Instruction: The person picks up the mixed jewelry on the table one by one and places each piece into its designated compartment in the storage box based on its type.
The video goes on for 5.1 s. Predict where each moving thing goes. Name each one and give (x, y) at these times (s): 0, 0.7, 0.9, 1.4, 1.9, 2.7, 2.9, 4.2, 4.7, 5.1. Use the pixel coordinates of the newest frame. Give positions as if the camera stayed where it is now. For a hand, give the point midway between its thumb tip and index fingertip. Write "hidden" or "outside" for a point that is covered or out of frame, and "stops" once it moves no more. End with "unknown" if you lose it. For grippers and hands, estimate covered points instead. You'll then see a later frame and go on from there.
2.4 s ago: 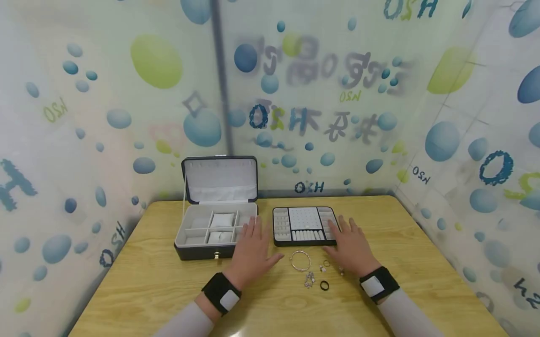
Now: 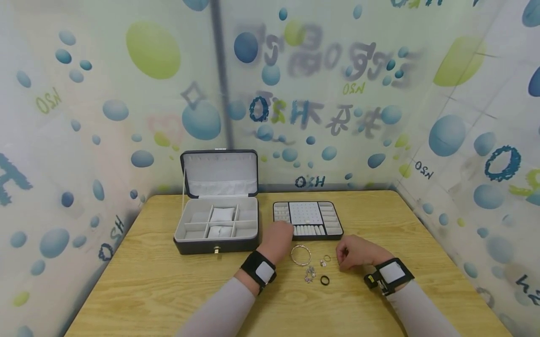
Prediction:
small stud earring: hidden hidden hidden hidden (335, 244) (324, 224) (321, 219) (316, 211) (317, 212) (316, 215)
right hand: (336, 268) (336, 268) (337, 267) (336, 262) (329, 243) (321, 221) (319, 216) (311, 210) (312, 214) (311, 216)

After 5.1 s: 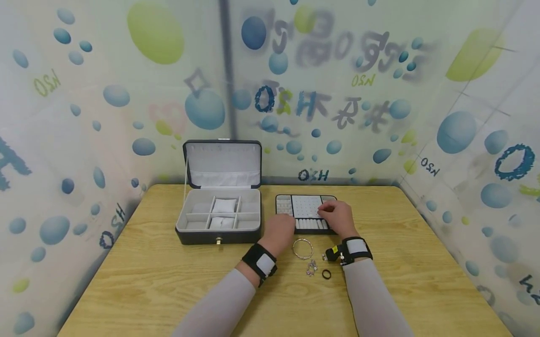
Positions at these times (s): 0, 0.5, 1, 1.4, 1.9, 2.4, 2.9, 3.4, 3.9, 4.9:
right hand: (315, 210) (313, 211) (313, 211) (312, 212) (311, 212) (311, 212) (314, 211) (318, 209) (320, 216) (314, 252)

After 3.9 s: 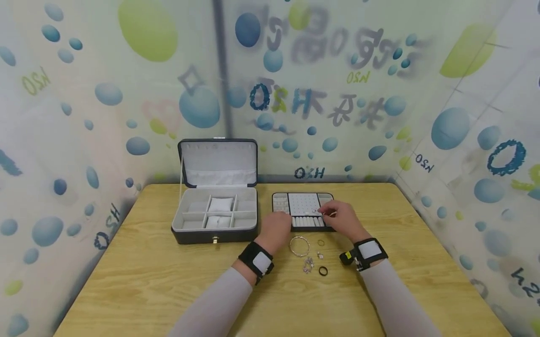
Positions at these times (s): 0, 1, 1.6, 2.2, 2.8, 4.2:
small stud earring: (321, 256) (321, 256) (321, 256) (318, 255) (317, 254) (313, 243)
right hand: (316, 214) (311, 249) (312, 251) (311, 253) (313, 256) (310, 243)

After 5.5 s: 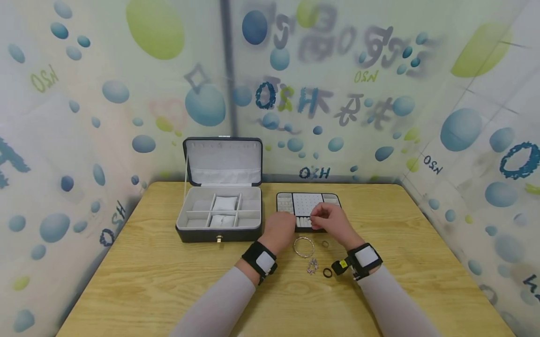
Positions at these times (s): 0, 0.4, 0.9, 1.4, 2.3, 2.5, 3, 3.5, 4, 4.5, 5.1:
small stud earring: (311, 219) (311, 217) (312, 218) (318, 202) (316, 205) (315, 205) (312, 207) (310, 208) stops
right hand: (307, 218) (307, 217) (309, 216) (314, 201) (312, 207) (311, 207) (309, 208) (306, 209) stops

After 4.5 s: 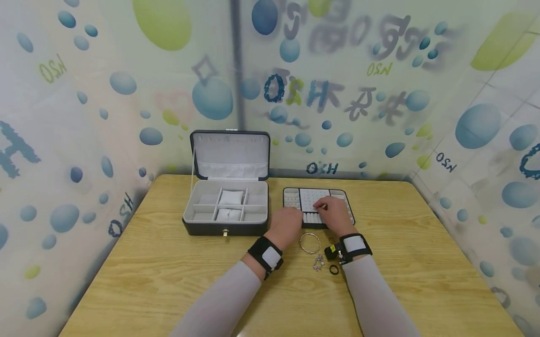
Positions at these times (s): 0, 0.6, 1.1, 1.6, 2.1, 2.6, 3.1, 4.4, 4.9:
right hand: (311, 207) (310, 207) (310, 207) (311, 205) (316, 199) (318, 201) (314, 219) (318, 258) (325, 269)

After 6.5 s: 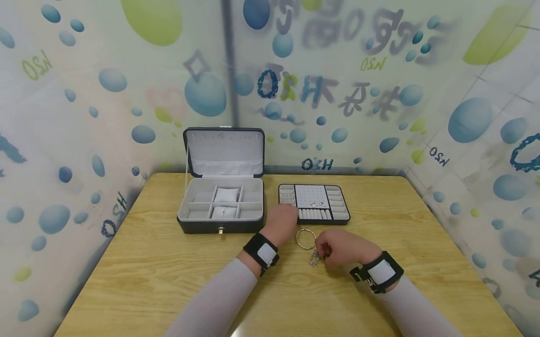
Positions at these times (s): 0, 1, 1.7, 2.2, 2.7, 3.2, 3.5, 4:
black ring: (326, 256) (324, 230) (327, 208) (323, 212) stops
right hand: (322, 260) (317, 233) (323, 209) (319, 213) stops

